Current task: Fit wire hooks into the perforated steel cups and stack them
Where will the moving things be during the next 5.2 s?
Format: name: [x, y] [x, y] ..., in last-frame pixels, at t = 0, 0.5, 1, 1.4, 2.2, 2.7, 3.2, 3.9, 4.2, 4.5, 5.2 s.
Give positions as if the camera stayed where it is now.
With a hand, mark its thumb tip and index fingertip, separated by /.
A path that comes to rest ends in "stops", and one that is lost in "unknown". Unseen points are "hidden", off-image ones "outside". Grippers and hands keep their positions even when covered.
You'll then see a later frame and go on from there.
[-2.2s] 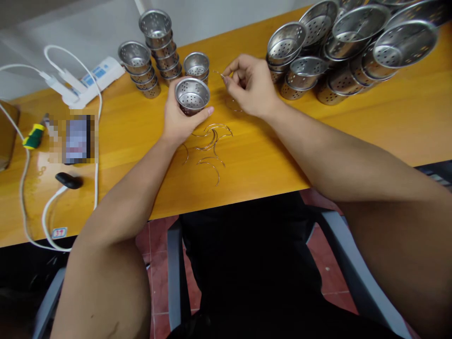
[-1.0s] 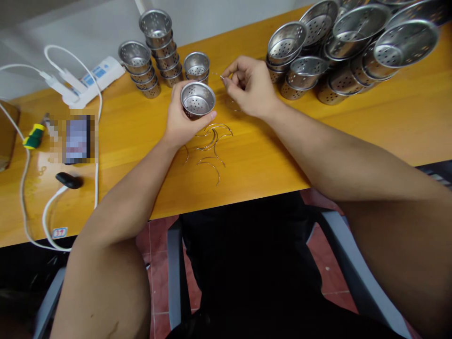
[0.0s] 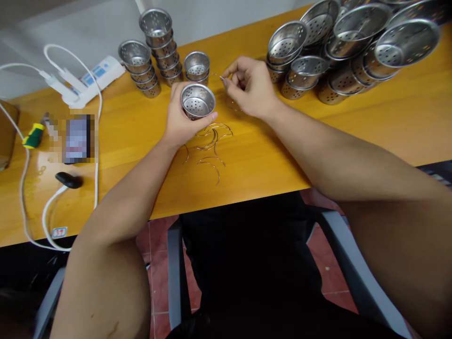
small perforated steel cup: [198, 102] [196, 102] [204, 105] [204, 106] [196, 103] [200, 105] [199, 104] [198, 104] [198, 104] [198, 103] [233, 80]
curved wire hook: [224, 78] [224, 79] [216, 92] [215, 92] [208, 99] [204, 106] [203, 106] [199, 107] [199, 107] hidden hidden
left hand: [214, 114]/[198, 91] [213, 117]/[197, 91] [218, 119]/[202, 96] [216, 121]/[203, 94] [205, 116]/[204, 100] [214, 125]/[204, 98] [217, 121]/[202, 96] [216, 123]/[200, 91] [214, 127]/[198, 89] [208, 124]/[196, 88] [213, 118]/[200, 89]
right hand: [212, 83]/[222, 84] [209, 84]/[222, 83] [205, 101]/[215, 102] [207, 102]/[212, 101] [203, 106]/[211, 104] [199, 112]/[215, 105] [202, 109]/[210, 92] [204, 132]/[194, 113] [203, 130]/[197, 114] [203, 124]/[200, 107] [232, 92]/[233, 90]

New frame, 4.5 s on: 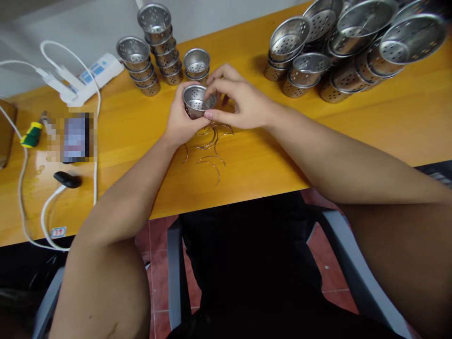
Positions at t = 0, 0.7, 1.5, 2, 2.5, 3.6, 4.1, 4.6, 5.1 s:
small perforated steel cup: [198, 101] [233, 78] [251, 57] stops
small perforated steel cup: [197, 62] [197, 62] [197, 62] [197, 62] [197, 62] [187, 92] [193, 95] stops
curved wire hook: [234, 107] [234, 107] [234, 107] [234, 107] [234, 107] [230, 104] [219, 133] hidden hidden
left hand: [208, 122]/[196, 86] [213, 117]/[199, 87] [212, 115]/[206, 95] [204, 106]/[186, 72] [199, 102]/[182, 80] [205, 100]/[185, 73] [207, 106]/[188, 80] [206, 101]/[188, 79] [206, 102]/[186, 80]
right hand: [203, 122]/[200, 105] [232, 90]/[234, 88] [222, 89]/[225, 73] [214, 98]/[212, 77] [214, 73]/[198, 54] [244, 112]/[243, 107] [231, 134]/[229, 134] [208, 146]/[205, 139] [209, 135]/[202, 138]

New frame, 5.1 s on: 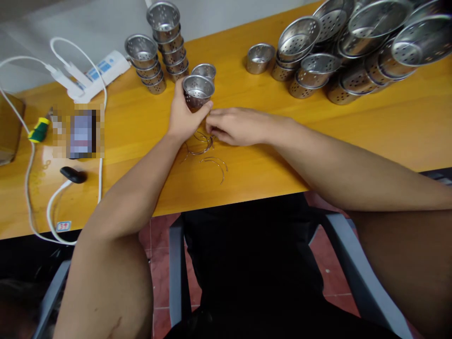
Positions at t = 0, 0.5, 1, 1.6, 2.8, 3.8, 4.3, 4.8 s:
curved wire hook: hidden [207, 136] [208, 111] [234, 73] [231, 72] [229, 74] stops
left hand: [213, 101]/[193, 78] [211, 104]/[191, 80] [208, 101]/[191, 73] [215, 107]/[194, 77] [221, 106]/[203, 74] [220, 108]/[200, 81] [207, 111]/[193, 75] [217, 111]/[202, 82]
right hand: [215, 134]/[208, 137] [211, 140]/[213, 145] [206, 109]/[207, 113] [224, 75]/[231, 75] [223, 73]/[229, 77] [219, 74]/[227, 80] [219, 75]/[229, 79] [222, 78]/[228, 79]

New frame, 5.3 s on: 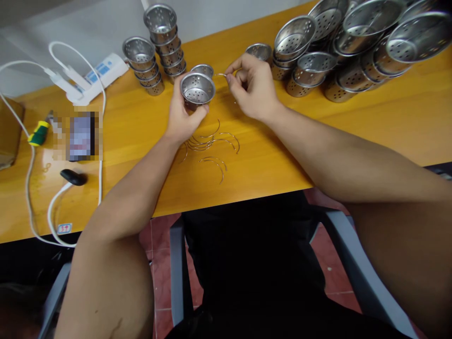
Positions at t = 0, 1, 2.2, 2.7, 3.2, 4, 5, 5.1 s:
small perforated steel cup: [197, 90] [205, 98] [202, 99] [204, 101] [204, 100] [203, 98] [242, 16] [248, 18]
curved wire hook: [225, 75] [218, 85] [214, 96] [208, 103] [210, 100] [204, 103] hidden hidden
left hand: [207, 106]/[193, 77] [221, 112]/[203, 82] [209, 119]/[206, 91] [219, 123]/[207, 88] [215, 116]/[204, 87] [216, 112]/[200, 85] [213, 110]/[198, 80] [213, 110]/[199, 81]
right hand: [216, 78]/[226, 80] [203, 90]/[217, 90] [210, 103]/[216, 99] [199, 114]/[218, 103] [204, 97]/[212, 93] [204, 118]/[202, 108] [249, 33]/[247, 24] [253, 25]/[254, 22]

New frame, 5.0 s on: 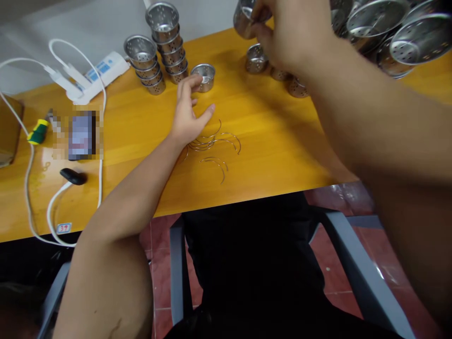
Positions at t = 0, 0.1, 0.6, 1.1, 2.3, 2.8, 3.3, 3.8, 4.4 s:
small perforated steel cup: [245, 17] [251, 19] [253, 48] hidden [265, 43] stops
small perforated steel cup: [203, 77] [203, 77] [203, 77] [203, 77] [189, 90] [191, 91] [187, 88] [188, 88] [198, 92]
curved wire hook: hidden hidden hidden hidden hidden [200, 138] [207, 131] [217, 114] [233, 95]
left hand: [214, 111]/[200, 81] [214, 111]/[201, 82] [211, 108]/[197, 79] [208, 110]/[195, 73] [201, 87]/[185, 80] [205, 96]/[185, 80] [203, 96]/[181, 77] [206, 102]/[196, 62] [220, 104]/[193, 74]
right hand: [252, 34]/[249, 26] [256, 26]/[256, 23] [256, 52]/[263, 43] [233, 29]/[232, 29] [214, 158]/[205, 137] [206, 139]/[206, 144] [207, 129]/[205, 128] [205, 103]/[206, 100] [224, 73]/[227, 74]

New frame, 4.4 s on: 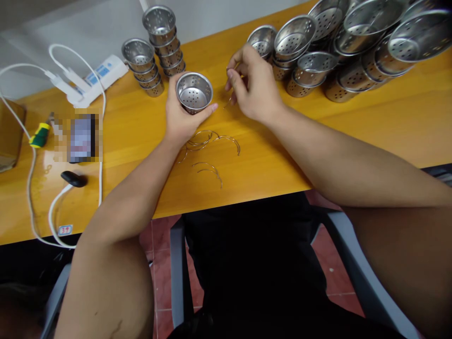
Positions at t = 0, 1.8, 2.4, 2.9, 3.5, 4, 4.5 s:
small perforated steel cup: [194, 93] [196, 89] [199, 97] [208, 103] [208, 103] [203, 102] [204, 102]
curved wire hook: [230, 96] [222, 77] [216, 79] [217, 89] [217, 91] [211, 94] [208, 105]
left hand: [217, 105]/[190, 76] [210, 108]/[191, 71] [216, 117]/[194, 81] [221, 121]/[205, 86] [226, 124]/[206, 89] [214, 123]/[206, 90] [221, 115]/[206, 92]
right hand: [221, 74]/[224, 75] [214, 80]/[221, 84] [211, 83]/[222, 89] [208, 93]/[221, 93] [201, 96]/[218, 88] [201, 96]/[214, 98] [202, 110]/[219, 103]

